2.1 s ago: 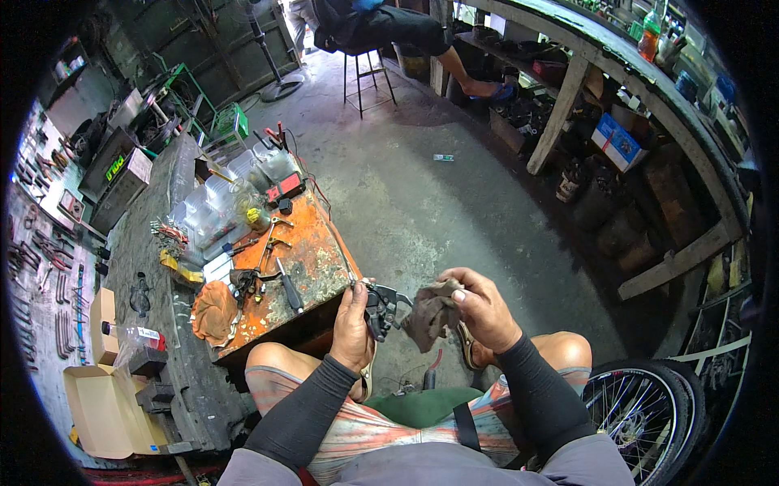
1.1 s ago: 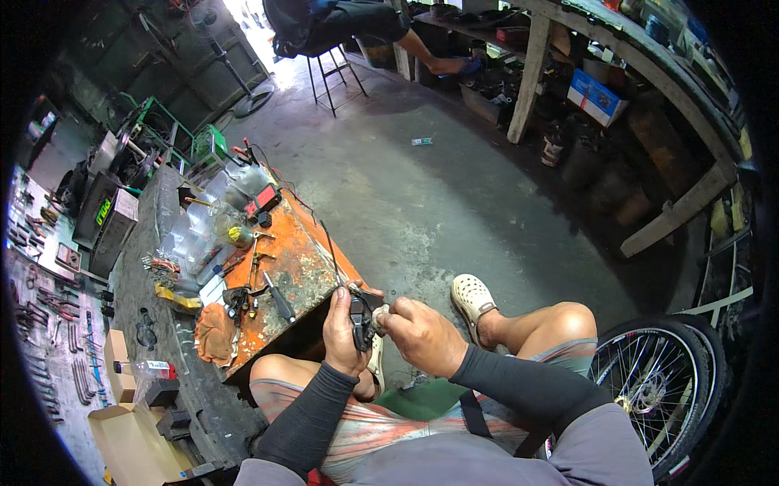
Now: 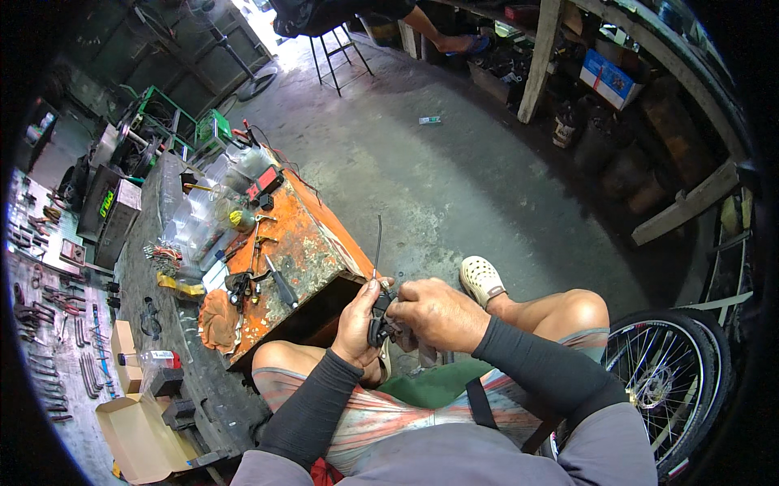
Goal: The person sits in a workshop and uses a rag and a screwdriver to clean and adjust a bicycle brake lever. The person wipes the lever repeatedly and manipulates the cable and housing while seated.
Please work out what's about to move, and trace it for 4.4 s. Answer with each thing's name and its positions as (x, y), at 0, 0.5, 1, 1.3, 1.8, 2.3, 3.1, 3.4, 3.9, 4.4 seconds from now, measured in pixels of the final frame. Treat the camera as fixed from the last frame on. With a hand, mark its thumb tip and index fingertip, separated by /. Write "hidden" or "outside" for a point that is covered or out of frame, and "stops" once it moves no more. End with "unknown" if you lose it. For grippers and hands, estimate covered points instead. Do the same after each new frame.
black bicycle brake/shifter with silver lever and cable: (381, 316) (362, 301) (361, 288) (366, 292) (359, 278) (362, 273) (377, 293) (392, 310) (370, 289) (394, 299)
gray-brown dirty rag: (411, 343) (398, 345) (442, 302) (463, 334) (451, 333) (435, 325) (422, 301) (440, 248) (440, 270) (435, 349)
left hand: (368, 280)/(391, 279) (337, 270)/(360, 263) (328, 266)/(355, 255) (351, 275)/(357, 265) (372, 291)/(347, 254) (384, 294)/(351, 252) (339, 272)/(388, 270) (363, 289)/(401, 284) (345, 267)/(396, 271) (367, 269)/(411, 273)
right hand: (409, 320)/(397, 306) (404, 339)/(406, 331) (428, 306)/(442, 296) (418, 300)/(428, 301) (420, 291)/(426, 283) (417, 293)/(426, 285) (425, 286)/(419, 266) (401, 307)/(388, 290) (477, 239)/(464, 236) (404, 298)/(399, 295)

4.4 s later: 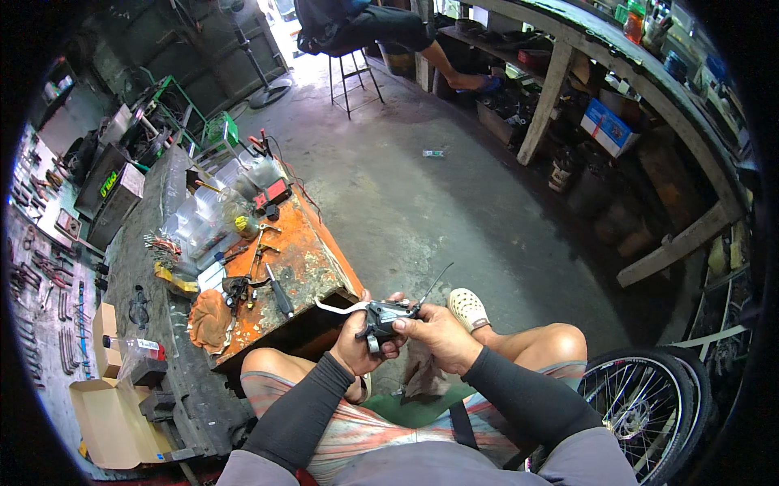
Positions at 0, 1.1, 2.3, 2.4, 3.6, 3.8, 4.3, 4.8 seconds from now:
black bicycle brake/shifter with silver lever and cable: (386, 320) (391, 311) (398, 303) (397, 303) (396, 307) (401, 309) (392, 305) (393, 315)
gray-brown dirty rag: (421, 369) (416, 353) (429, 338) (424, 341) (422, 350) (425, 346) (415, 348) (419, 348)
left hand: (362, 289)/(403, 297) (361, 298)/(387, 300) (406, 342)/(380, 274) (402, 340)/(382, 277) (401, 336)/(382, 275) (399, 335)/(378, 286) (391, 330)/(371, 293) (393, 340)/(378, 283)
right hand: (397, 319)/(391, 316) (398, 320)/(399, 303) (416, 297)/(414, 306) (413, 299)/(411, 309) (408, 298)/(402, 312) (407, 298)/(403, 313) (407, 298)/(396, 307) (402, 303)/(390, 313)

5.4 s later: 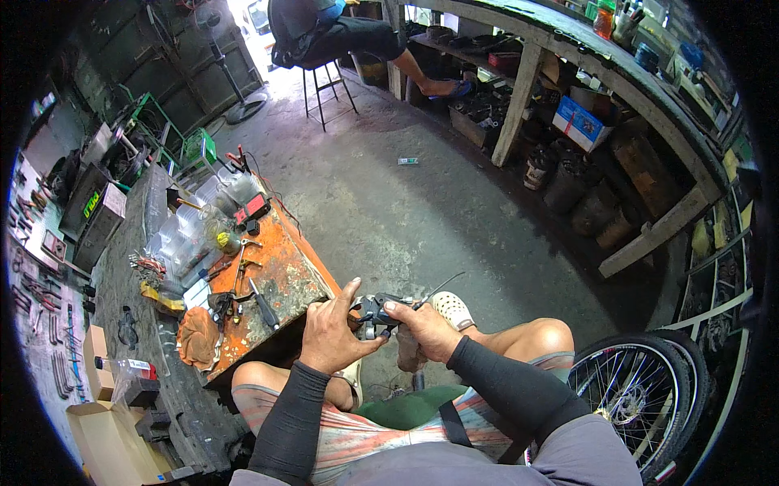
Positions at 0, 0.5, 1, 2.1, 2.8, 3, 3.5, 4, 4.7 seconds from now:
black bicycle brake/shifter with silver lever and cable: (377, 313) (381, 321) (384, 297) (365, 305) (279, 271) (259, 268) (187, 339) (180, 360) (180, 360)
gray-brown dirty rag: (409, 351) (407, 351) (407, 338) (426, 342) (441, 356) (457, 359) (450, 363) (433, 338) (414, 328)
left hand: (382, 341)/(358, 279) (382, 351)/(365, 284) (355, 313)/(320, 266) (386, 309)/(385, 292) (300, 265)/(295, 260) (275, 271)/(265, 260) (197, 337)/(190, 335) (259, 353)/(243, 344) (393, 350)/(376, 304)
right hand: (387, 305)/(377, 316) (385, 313)/(376, 323) (401, 291)/(387, 300) (397, 323)/(403, 315) (395, 337)/(397, 313) (401, 335)/(405, 310) (403, 338)/(407, 312) (429, 273)/(421, 278) (397, 293)/(401, 270)

